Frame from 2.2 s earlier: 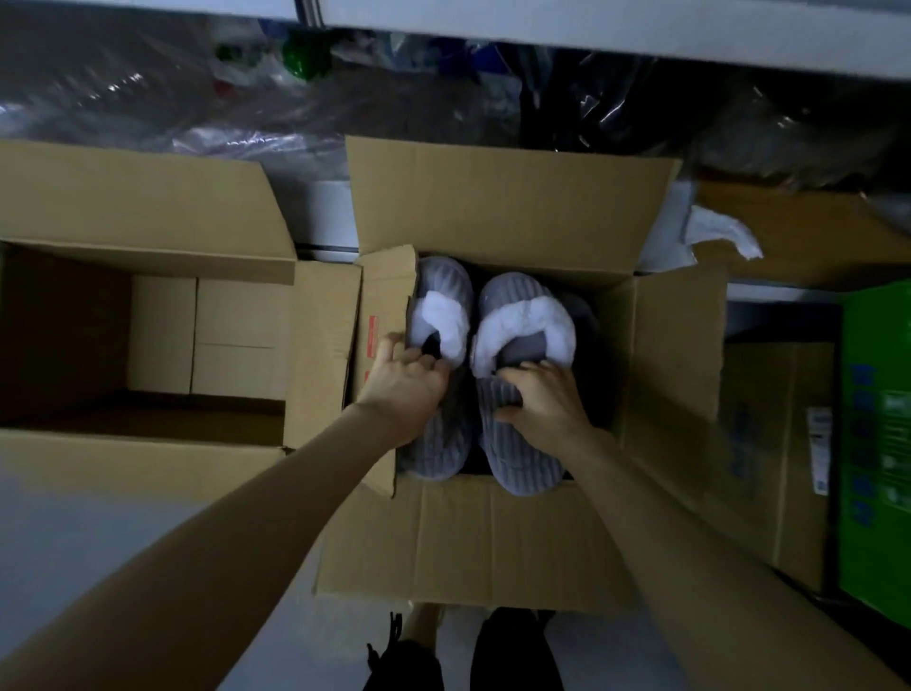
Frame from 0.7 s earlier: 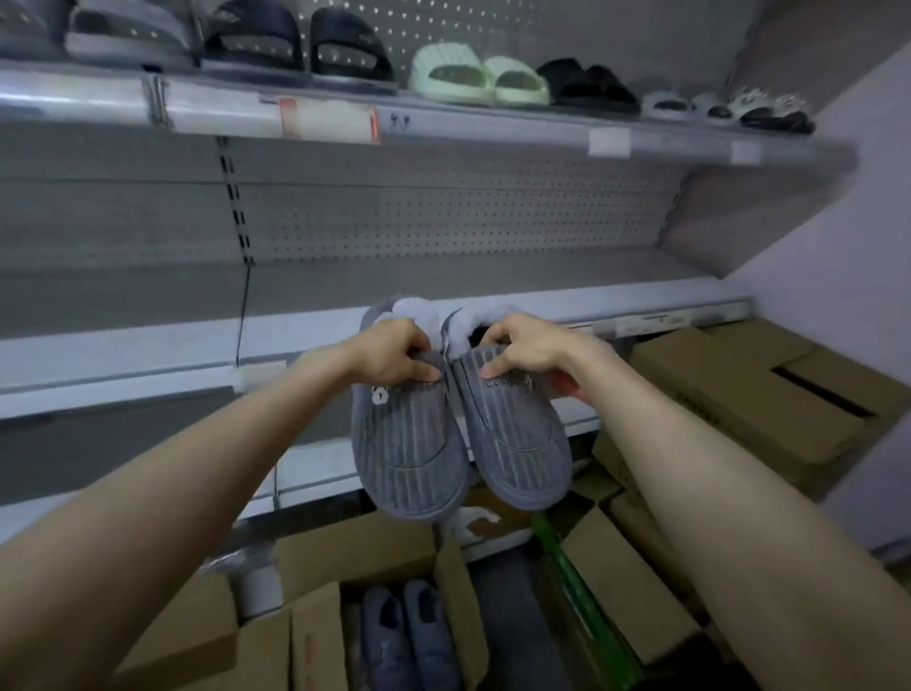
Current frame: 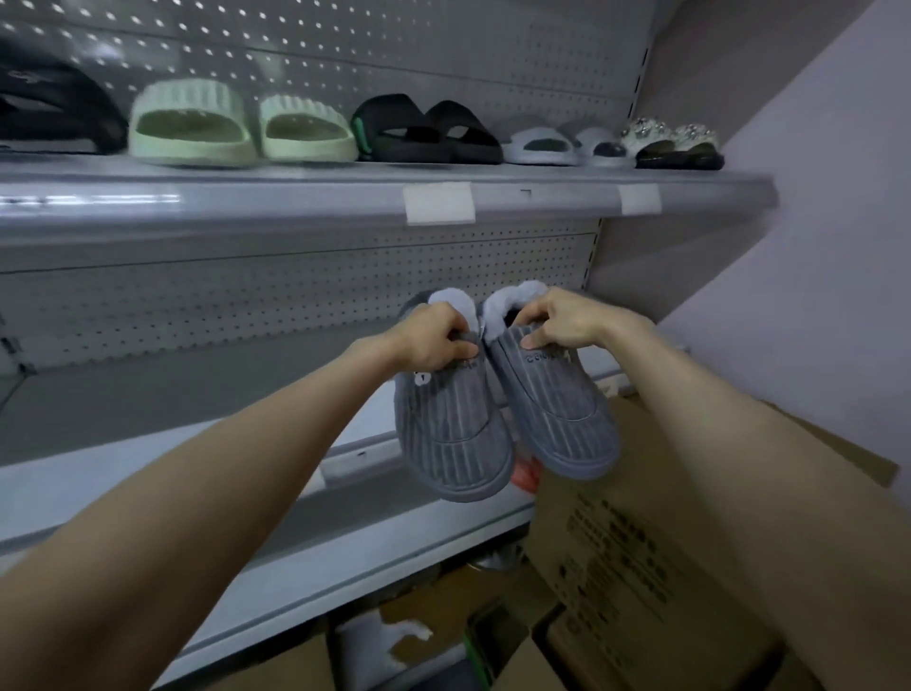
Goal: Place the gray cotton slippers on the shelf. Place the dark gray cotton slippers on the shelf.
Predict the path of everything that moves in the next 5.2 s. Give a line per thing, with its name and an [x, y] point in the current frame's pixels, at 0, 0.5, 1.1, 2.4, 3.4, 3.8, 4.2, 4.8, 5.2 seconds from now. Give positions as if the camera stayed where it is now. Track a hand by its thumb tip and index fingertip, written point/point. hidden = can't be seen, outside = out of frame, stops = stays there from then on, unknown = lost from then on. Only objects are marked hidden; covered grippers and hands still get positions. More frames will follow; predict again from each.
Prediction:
gray ribbed slipper with white lining: [450, 399] [515, 344] [539, 333] [543, 320] stops
gray ribbed slipper with white lining: [549, 385] [582, 334] [599, 321] stops
left hand: [474, 344]/[456, 350] [540, 296]/[534, 302] [561, 288]/[551, 294] [385, 369]/[365, 303] outside outside outside outside outside
right hand: [521, 341]/[509, 323] [565, 298]/[554, 290] [584, 290]/[573, 287] [426, 339]/[422, 295] outside outside outside outside outside

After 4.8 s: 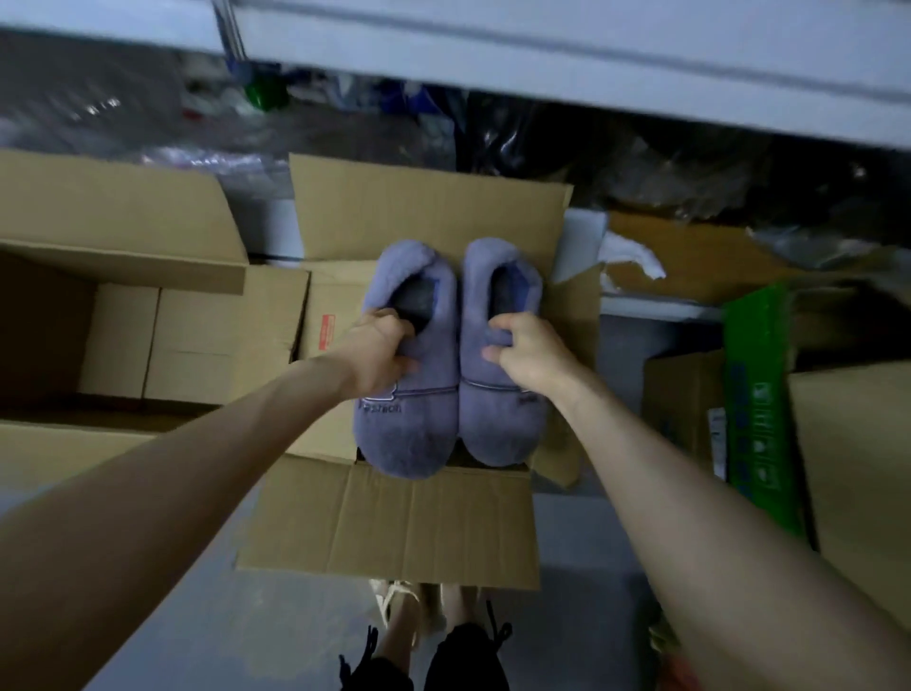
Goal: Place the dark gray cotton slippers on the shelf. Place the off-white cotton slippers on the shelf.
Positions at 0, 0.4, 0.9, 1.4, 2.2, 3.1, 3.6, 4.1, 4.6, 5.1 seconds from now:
dark gray plush slipper: [501, 352] outside hidden hidden hidden hidden hidden hidden hidden hidden

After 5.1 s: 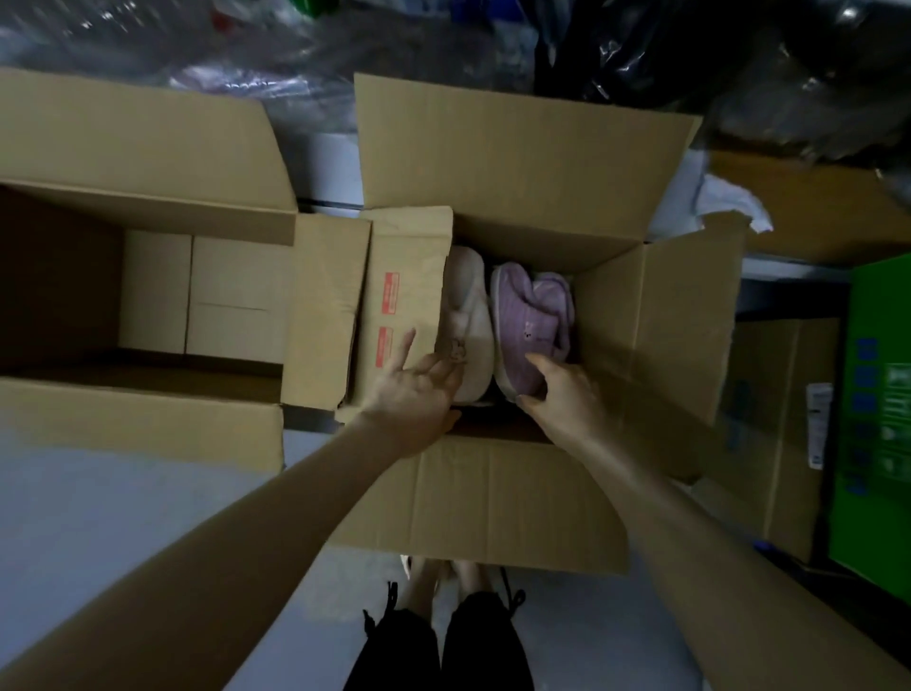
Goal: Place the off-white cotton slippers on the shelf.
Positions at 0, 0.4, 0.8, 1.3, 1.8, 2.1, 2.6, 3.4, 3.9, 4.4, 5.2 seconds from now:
off-white bunny slipper: [468, 325] [468, 325] [468, 325] [468, 325] [473, 328] [543, 312] hidden hidden hidden hidden hidden
cardboard box with red-stamped flap: [505, 339] [481, 334] [481, 336] [501, 300] stops
left hand: [461, 405]/[463, 351] [360, 368]/[322, 313] [364, 349]/[323, 320] [416, 352]/[412, 290] [412, 346]/[418, 317] [445, 333]/[461, 264] unknown
right hand: [516, 393]/[522, 353] [474, 371]/[484, 330] [458, 359]/[467, 318] [451, 337]/[454, 285] [465, 345]/[455, 332] [530, 345]/[531, 308] unknown

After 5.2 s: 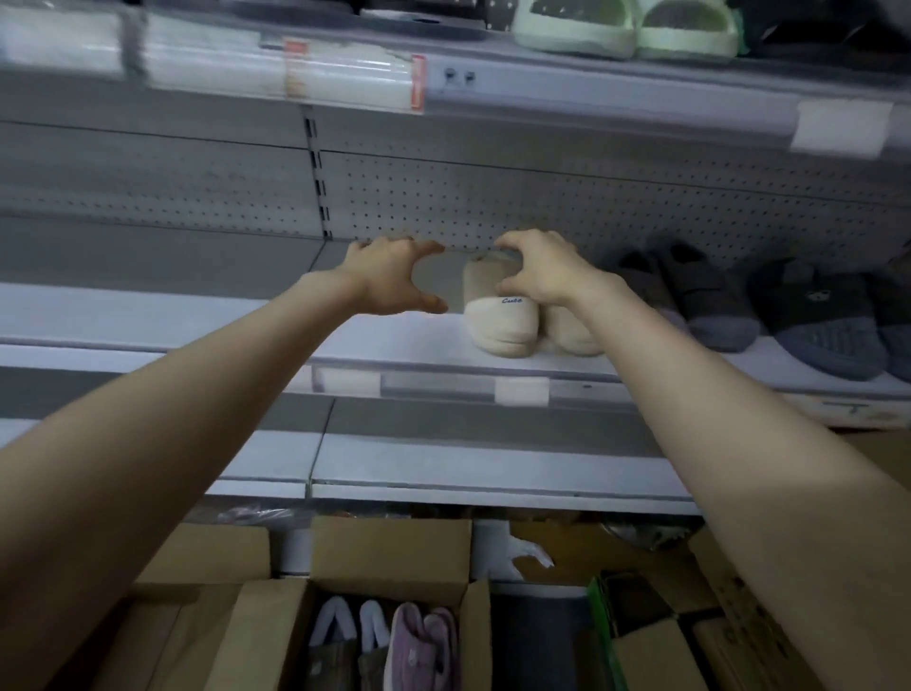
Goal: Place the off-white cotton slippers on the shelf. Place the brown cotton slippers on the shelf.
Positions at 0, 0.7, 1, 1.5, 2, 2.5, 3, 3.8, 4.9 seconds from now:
brown ribbed slipper with white lining: [332, 650] [332, 650] [332, 650] [332, 650] [332, 657] [310, 655] [255, 591] [265, 350] [316, 277]
brown ribbed slipper with white lining: [373, 650] [373, 650] [373, 650] [373, 650] [374, 659] [367, 653] [356, 582] [399, 353] [402, 281]
left hand: [451, 299]/[443, 237] [312, 502]/[319, 443] [323, 582]/[328, 533] [338, 668]/[339, 629] [345, 656]/[342, 631] [324, 646]/[323, 634] [278, 575]/[269, 559] [299, 298]/[292, 295] [346, 230]/[353, 224]
right hand: [498, 284]/[495, 239] [356, 490]/[370, 449] [367, 574]/[376, 538] [366, 659]/[375, 625] [363, 668]/[367, 646] [354, 649]/[353, 637] [337, 573]/[337, 545] [373, 298]/[374, 278] [389, 241]/[392, 230]

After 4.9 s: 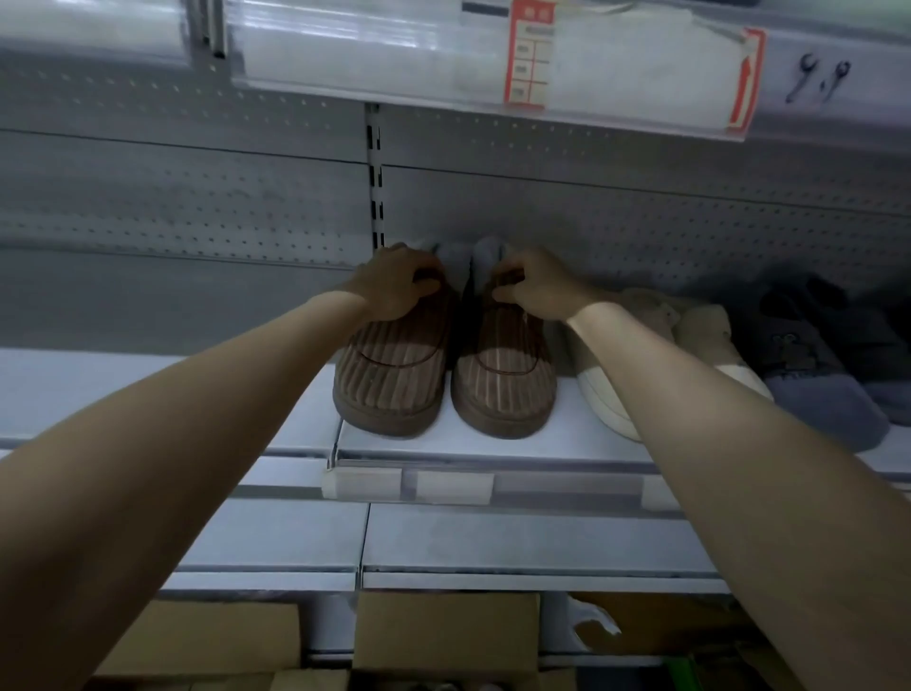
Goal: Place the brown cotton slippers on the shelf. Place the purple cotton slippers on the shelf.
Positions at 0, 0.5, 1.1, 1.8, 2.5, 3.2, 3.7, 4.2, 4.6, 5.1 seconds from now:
purple ribbed slipper: outside outside outside outside outside outside outside outside outside [133, 336]
purple ribbed slipper: outside outside outside outside outside outside outside [187, 578] [197, 376] [273, 338]
left hand: [438, 279]/[440, 268] [456, 324]/[446, 242] [423, 617]/[418, 483] outside outside outside outside outside [30, 365]/[61, 310] [164, 300]/[194, 277]
right hand: [493, 293]/[490, 276] [520, 310]/[524, 252] [502, 570]/[515, 471] outside outside outside outside [108, 611]/[146, 459] [146, 366]/[182, 299] [255, 296]/[251, 274]

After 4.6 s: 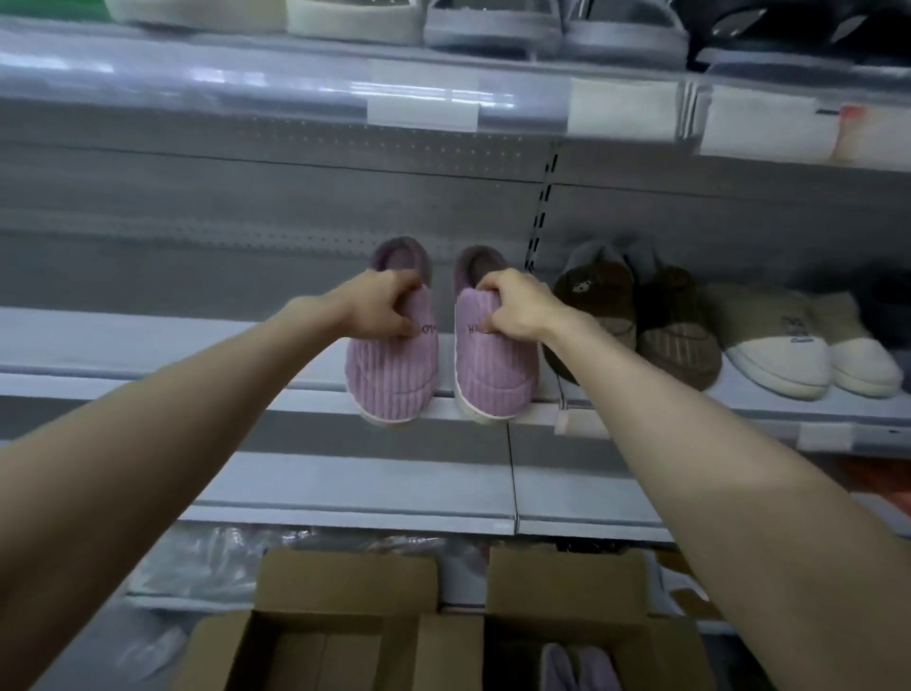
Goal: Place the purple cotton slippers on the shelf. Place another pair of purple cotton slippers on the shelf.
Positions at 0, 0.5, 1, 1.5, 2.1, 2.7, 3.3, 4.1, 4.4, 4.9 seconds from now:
purple ribbed slipper: [393, 333] [419, 313] [419, 312] [430, 322] stops
purple ribbed slipper: [494, 336] [497, 315] [496, 307] [503, 313] stops
purple ribbed slipper: [557, 670] [557, 670] [557, 670] [557, 670] [557, 670] [557, 670] [557, 670] outside outside [570, 647]
purple ribbed slipper: [596, 671] [596, 671] [596, 671] [596, 671] [596, 671] [596, 671] [596, 671] outside outside [682, 637]
left hand: [417, 323]/[417, 288] [435, 286]/[444, 270] [450, 276]/[445, 248] [530, 287]/[526, 215] [707, 511]/[677, 420] [616, 653]/[595, 592] outside/[559, 684] outside outside [624, 653]/[603, 651]
right hand: [473, 327]/[479, 283] [492, 284]/[477, 268] [480, 264]/[490, 240] [573, 277]/[579, 236] [751, 496]/[744, 420] [653, 641]/[648, 594] outside/[599, 685] outside outside [667, 614]/[686, 633]

